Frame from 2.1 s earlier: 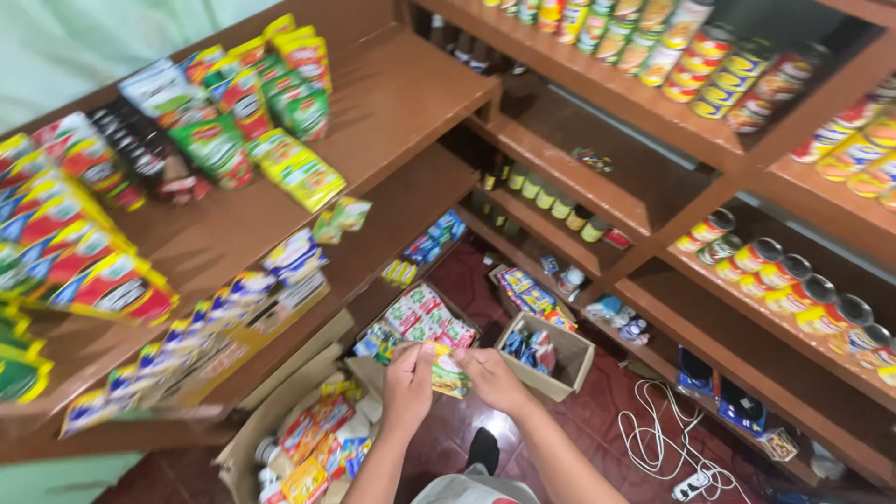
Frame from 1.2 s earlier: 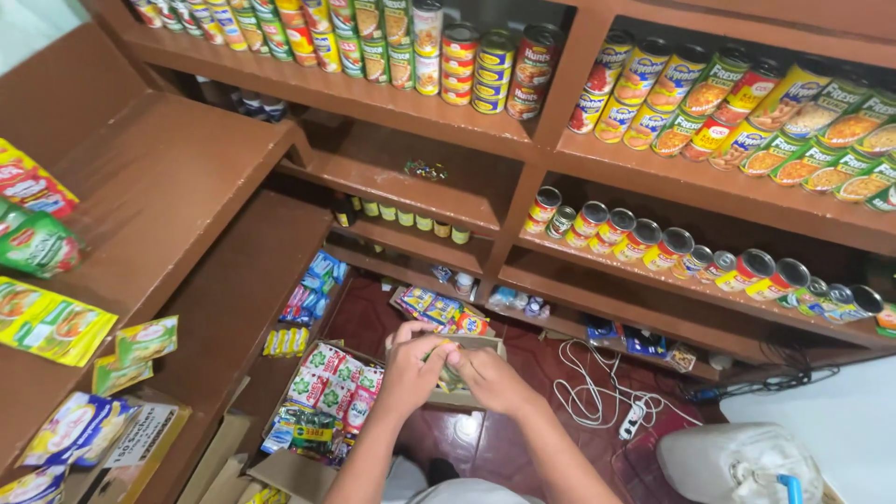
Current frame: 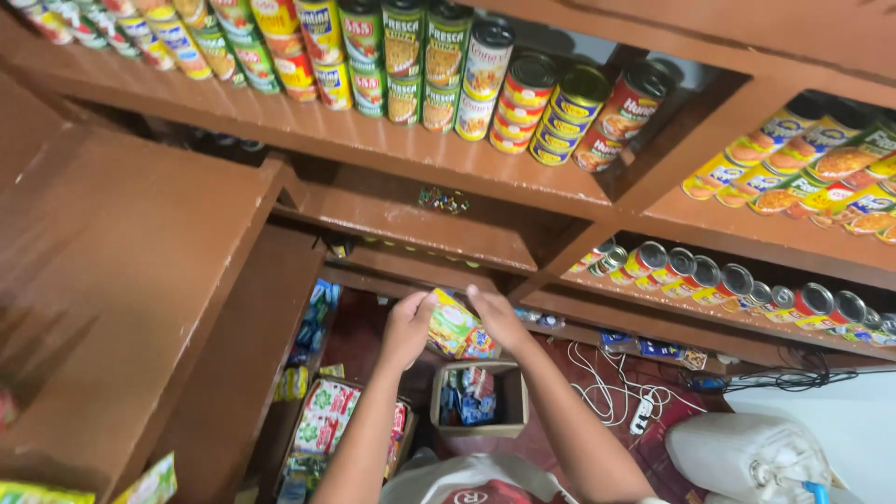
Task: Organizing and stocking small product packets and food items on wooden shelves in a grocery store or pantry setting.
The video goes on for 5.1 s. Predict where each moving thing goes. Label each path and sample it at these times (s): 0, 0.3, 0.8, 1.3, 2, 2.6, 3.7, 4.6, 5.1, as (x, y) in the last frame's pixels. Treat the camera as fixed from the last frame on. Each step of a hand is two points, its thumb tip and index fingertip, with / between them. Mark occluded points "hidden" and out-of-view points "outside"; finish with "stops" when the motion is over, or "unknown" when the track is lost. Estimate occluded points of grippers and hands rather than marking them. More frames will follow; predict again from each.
green and yellow seasoning sachet: (451, 322) (432, 269) (419, 257) (421, 258) (441, 318) (497, 312) (458, 335) (202, 472) (134, 493)
small thumbtack: hidden hidden hidden hidden (460, 284) (518, 298) (477, 310) (171, 452) (116, 465)
left hand: (433, 296)/(440, 303) (415, 247)/(419, 253) (403, 234)/(410, 238) (403, 239)/(410, 242) (451, 282)/(447, 278) (515, 301)/(512, 295) (477, 322)/(472, 319) (182, 464)/(183, 449) (129, 479)/(123, 464)
right hand: (467, 293)/(461, 304) (456, 232)/(455, 223) (455, 213)/(453, 205) (463, 208)/(470, 193) (461, 295)/(474, 282) (519, 304)/(536, 295) (483, 317)/(478, 325) (180, 448)/(183, 456) (121, 463)/(125, 469)

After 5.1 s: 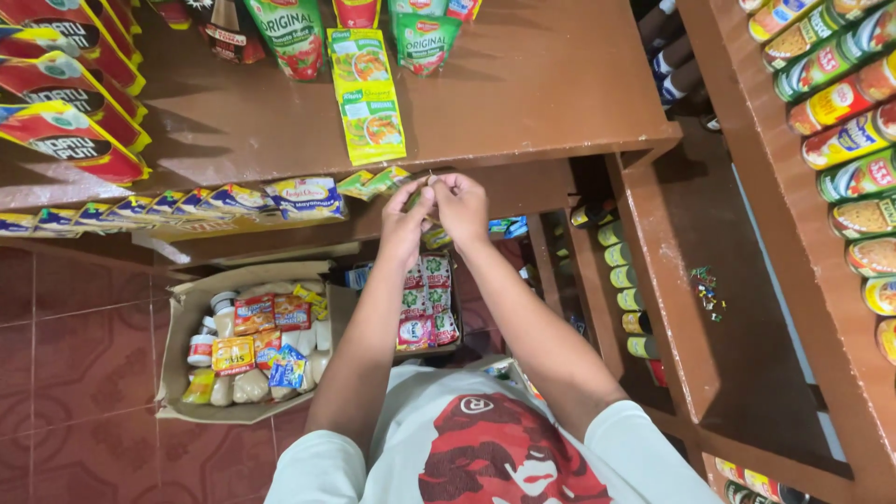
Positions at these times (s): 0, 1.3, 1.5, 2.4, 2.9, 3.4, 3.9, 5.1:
left hand: (429, 192)/(430, 180) (422, 192)/(422, 180) (420, 190)/(421, 183) (411, 211)/(392, 201) (409, 192)/(396, 168) (408, 180)/(405, 167) (409, 177)/(406, 167) (619, 324)/(612, 322)
right hand: (434, 179)/(430, 184) (428, 177)/(425, 183) (427, 177)/(425, 183) (430, 179)/(427, 190) (434, 180)/(423, 186) (431, 180)/(423, 189) (433, 178)/(424, 185) (649, 319)/(623, 310)

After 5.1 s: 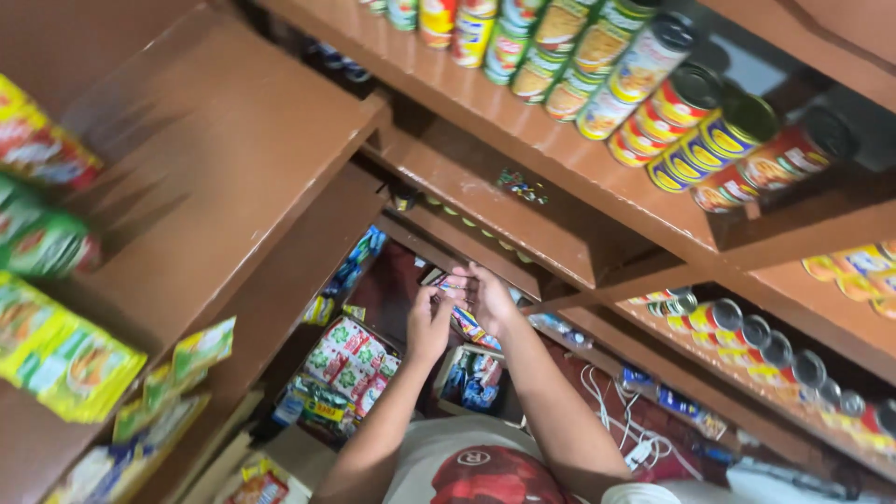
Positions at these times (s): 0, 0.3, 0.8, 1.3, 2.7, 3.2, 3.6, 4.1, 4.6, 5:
left hand: (451, 296)/(448, 296) (456, 292)/(453, 293) (421, 384)/(407, 370) outside outside outside outside outside outside outside
right hand: (473, 264)/(455, 272) (498, 274)/(472, 282) (451, 328)/(447, 323) (361, 449)/(361, 454) outside outside outside outside outside outside

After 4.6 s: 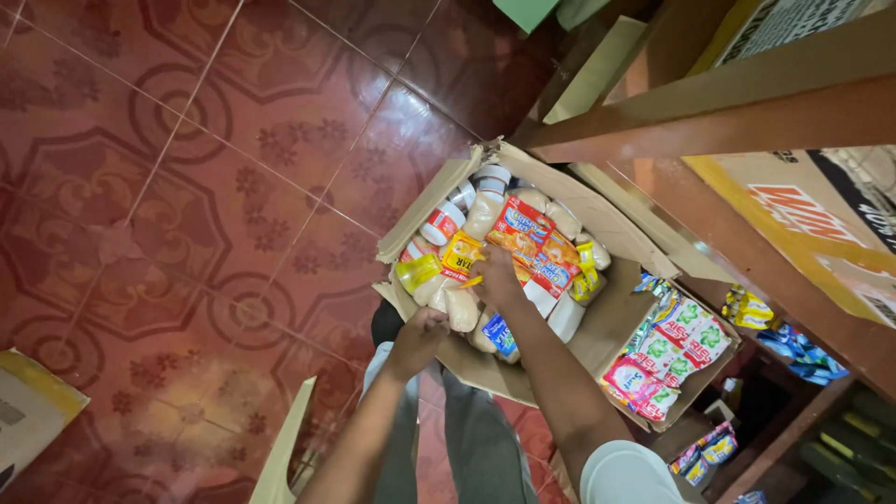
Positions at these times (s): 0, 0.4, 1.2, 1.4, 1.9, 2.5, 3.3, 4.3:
yellow Star margarine packet: (461, 258) (462, 261) (499, 340) (531, 384) outside outside outside outside
stack of yellow Star margarine packets: (463, 262) (464, 265) (507, 334) (549, 384) outside outside outside outside
left hand: (446, 327)/(445, 321) (453, 333)/(453, 325) (475, 340)/(456, 311) (556, 393)/(551, 350) outside outside outside outside
right hand: (473, 288)/(473, 275) (468, 280)/(475, 235) (502, 328)/(509, 307) (575, 377)/(563, 352) outside outside outside outside

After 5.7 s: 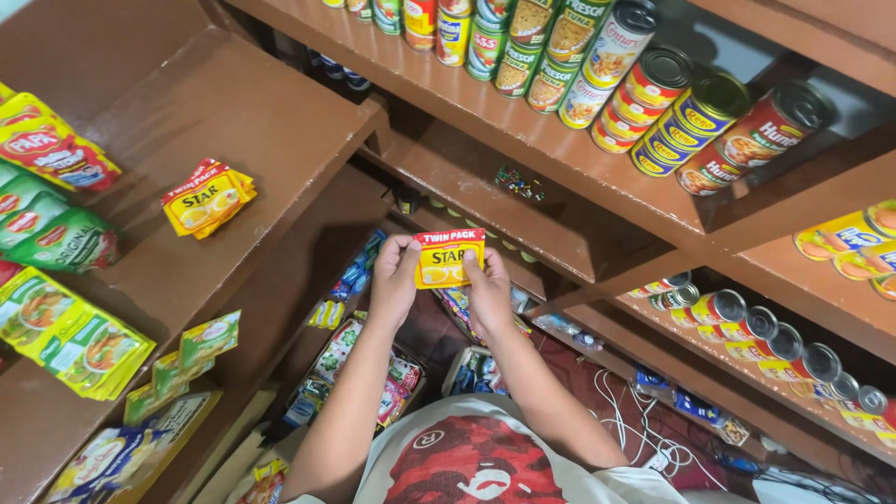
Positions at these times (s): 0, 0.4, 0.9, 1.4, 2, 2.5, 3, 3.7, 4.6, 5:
yellow Star margarine packet: (449, 259) (448, 257) (469, 241) (457, 244) (401, 301) (316, 395) (287, 451) (277, 498) outside (322, 502)
left hand: (416, 243)/(421, 246) (430, 237)/(434, 242) (452, 222)/(455, 227) (441, 225)/(444, 229) (386, 279)/(390, 276) (301, 390)/(306, 386) (265, 443)/(270, 441) (253, 492)/(258, 488) outside/(275, 503) (304, 494)/(310, 491)
right hand: (470, 251)/(464, 253) (493, 248)/(492, 249) (509, 188)/(515, 185) (511, 187)/(518, 182) (425, 256)/(420, 248) (412, 338)/(407, 341) (387, 364)/(384, 366) (352, 403)/(351, 405) (332, 451)/(333, 444) (344, 469)/(341, 462)

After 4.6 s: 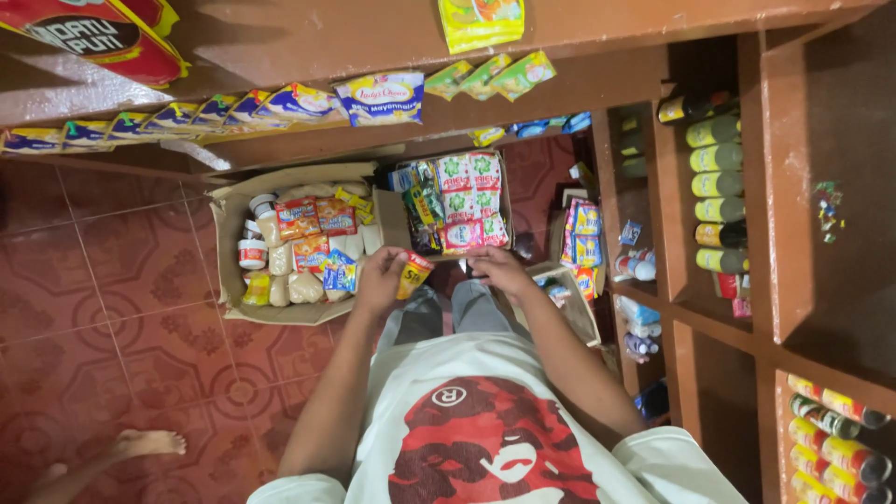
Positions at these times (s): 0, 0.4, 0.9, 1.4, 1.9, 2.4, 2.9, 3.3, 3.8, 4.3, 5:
yellow Star margarine packet: (413, 276) (432, 286) (458, 340) (488, 352) (537, 350) (659, 324) (755, 252) (780, 217) (783, 217) (822, 237) outside
small thumbtack: hidden hidden hidden hidden hidden hidden hidden hidden hidden (859, 233) outside
left hand: (405, 253)/(407, 255) (426, 268)/(429, 270) (452, 322)/(453, 322) (485, 336)/(487, 337) (536, 331)/(537, 329) (670, 308)/(667, 307) (780, 230)/(776, 232) (807, 194)/(800, 198) (808, 196)/(801, 198) (845, 218)/(839, 220) outside
right hand: (471, 261)/(469, 255) (471, 282)/(467, 274) (489, 312)/(482, 307) (504, 335)/(494, 325) (561, 342)/(550, 330) (676, 332)/(671, 320) (816, 246)/(816, 243) (863, 202)/(866, 199) (866, 195)/(877, 192) (863, 243)/(865, 235) outside

